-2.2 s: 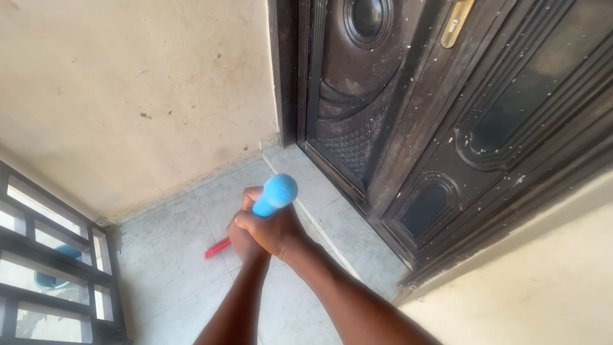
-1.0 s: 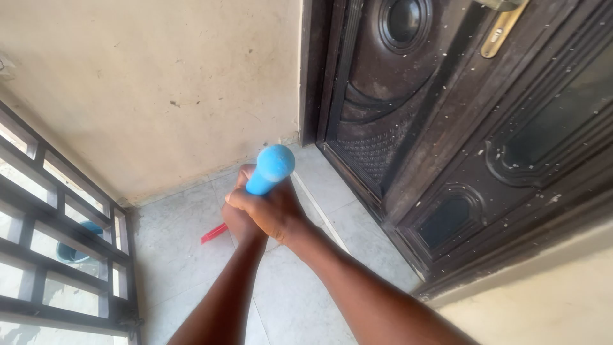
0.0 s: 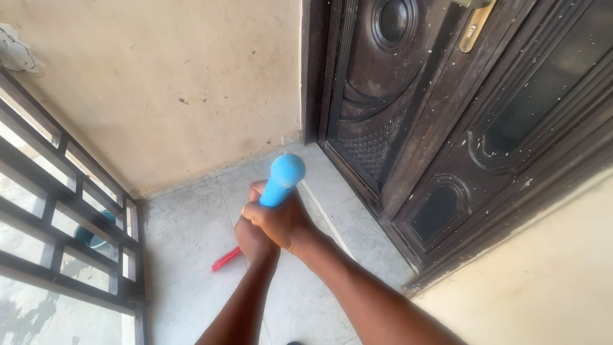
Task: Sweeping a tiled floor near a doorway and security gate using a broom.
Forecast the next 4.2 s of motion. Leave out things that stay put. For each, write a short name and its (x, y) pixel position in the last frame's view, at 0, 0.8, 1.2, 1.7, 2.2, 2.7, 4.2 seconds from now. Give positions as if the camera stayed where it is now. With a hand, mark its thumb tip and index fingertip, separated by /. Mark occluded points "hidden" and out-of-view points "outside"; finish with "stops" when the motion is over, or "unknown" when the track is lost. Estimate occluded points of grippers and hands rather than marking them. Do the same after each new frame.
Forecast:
broom with red head and blue grip: (276, 192) (232, 174) (199, 163) (172, 168) (175, 174) (148, 186) (110, 186)
left hand: (266, 206)/(265, 215) (230, 176)/(233, 179) (195, 158)/(198, 164) (173, 170)/(178, 170) (179, 172)/(182, 172) (167, 187)/(173, 189) (125, 185)/(129, 189)
right hand: (249, 212)/(260, 216) (201, 184)/(210, 186) (156, 159)/(165, 162) (128, 166)/(131, 162) (137, 169)/(143, 170) (90, 162)/(102, 166) (57, 170)/(72, 172)

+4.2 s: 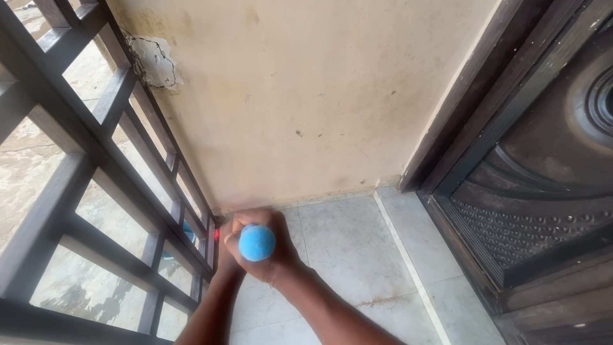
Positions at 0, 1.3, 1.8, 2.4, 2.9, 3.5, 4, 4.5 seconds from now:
broom with red head and blue grip: (254, 241) outside (335, 342) (316, 300) outside (374, 342) (341, 314) (375, 319)
left hand: (255, 227)/(256, 231) outside (320, 328)/(311, 312) (303, 287)/(297, 283) (348, 336)/(341, 331) (362, 318)/(355, 312) (348, 290)/(337, 290) (355, 302)/(345, 295)
right hand: (230, 236)/(244, 243) outside outside (313, 343)/outside outside outside outside outside

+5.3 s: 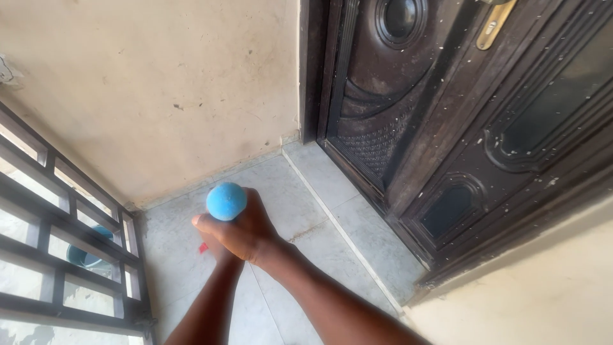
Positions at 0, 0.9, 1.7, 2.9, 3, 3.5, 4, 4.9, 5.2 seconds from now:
broom with red head and blue grip: (226, 204) (264, 226) (252, 225) (287, 213) (285, 207) (330, 181) (304, 162) (373, 279) (347, 248)
left hand: (234, 207)/(238, 215) (259, 227)/(253, 229) (246, 228)/(252, 232) (291, 228)/(293, 226) (286, 223)/(289, 224) (308, 208)/(310, 214) (306, 186)/(308, 191) (344, 247)/(342, 242) (325, 220)/(329, 227)
right hand: (199, 220)/(216, 224) (238, 238)/(251, 241) (236, 234)/(249, 240) (297, 243)/(314, 249) (291, 230)/(305, 234) (312, 197)/(324, 203) (294, 165)/(304, 171) (349, 250)/(353, 263) (334, 228)/(342, 240)

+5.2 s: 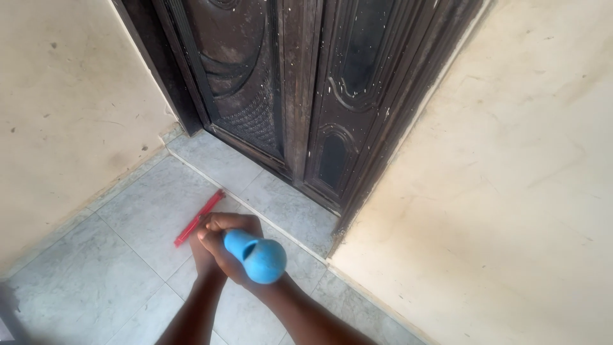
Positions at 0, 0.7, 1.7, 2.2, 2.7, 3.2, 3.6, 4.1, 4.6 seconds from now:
broom with red head and blue grip: (239, 243) (296, 266) (305, 239) (270, 250) (280, 238) (261, 238) (265, 226) (312, 246) (383, 238)
left hand: (217, 221)/(226, 225) (253, 245)/(253, 241) (261, 231)/(261, 236) (241, 227)/(240, 225) (246, 233)/(247, 238) (238, 223)/(240, 226) (239, 217)/(236, 220) (275, 234)/(272, 240) (323, 238)/(322, 244)
right hand: (199, 235)/(213, 244) (252, 248)/(259, 260) (258, 229)/(267, 246) (228, 230)/(237, 246) (236, 230)/(247, 247) (222, 225)/(230, 241) (228, 214)/(237, 230) (280, 235)/(285, 252) (348, 235)/(362, 255)

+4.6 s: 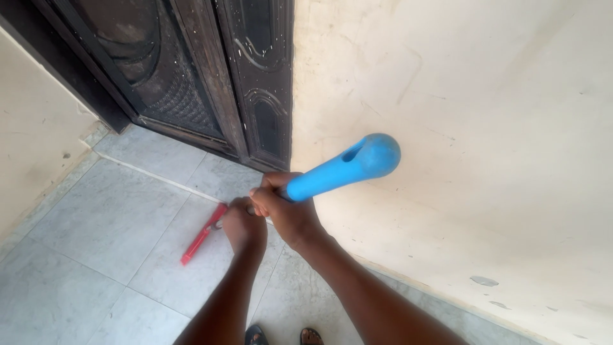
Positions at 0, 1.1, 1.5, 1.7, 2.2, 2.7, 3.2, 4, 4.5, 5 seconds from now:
broom with red head and blue grip: (301, 189) (276, 139) (256, 129) (214, 138) (215, 180) (237, 135) (184, 157) (216, 213) (239, 234) (182, 247)
left hand: (254, 202)/(255, 209) (250, 187)/(243, 188) (232, 177)/(226, 182) (187, 170)/(191, 179) (187, 188)/(186, 197) (216, 172)/(214, 183) (157, 172)/(161, 186) (184, 222)/(183, 222) (211, 237)/(210, 240) (159, 220)/(165, 224)
right hand: (252, 191)/(267, 207) (228, 159)/(246, 171) (202, 145)/(226, 159) (159, 149)/(178, 164) (163, 180)/(176, 192) (185, 150)/(201, 163) (124, 161)/(139, 177) (160, 218)/(174, 229) (193, 249)/(212, 259) (120, 247)/(137, 237)

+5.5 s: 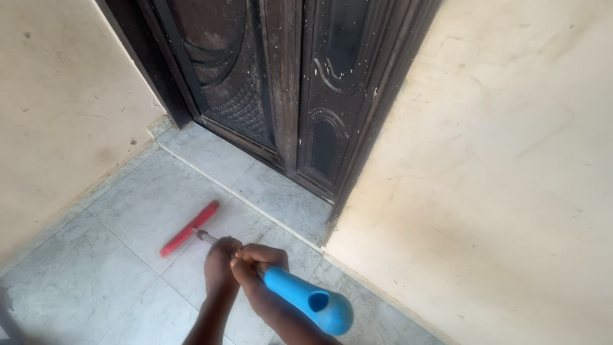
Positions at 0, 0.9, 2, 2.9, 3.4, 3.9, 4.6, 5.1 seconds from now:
broom with red head and blue grip: (277, 280) (267, 267) (247, 296) (262, 332) (287, 333) (243, 321) (316, 340) (252, 320)
left hand: (239, 253)/(239, 251) (235, 241)/(236, 240) (215, 249)/(215, 237) (221, 258)/(224, 260) (237, 262)/(236, 262) (206, 248)/(209, 254) (249, 274)/(251, 273) (201, 251)/(205, 256)
right hand: (234, 260)/(242, 269) (232, 281)/(238, 272) (216, 276)/(221, 287) (238, 290)/(240, 298) (255, 300)/(256, 309) (214, 282)/(216, 295) (281, 311)/(283, 320) (216, 285)/(221, 293)

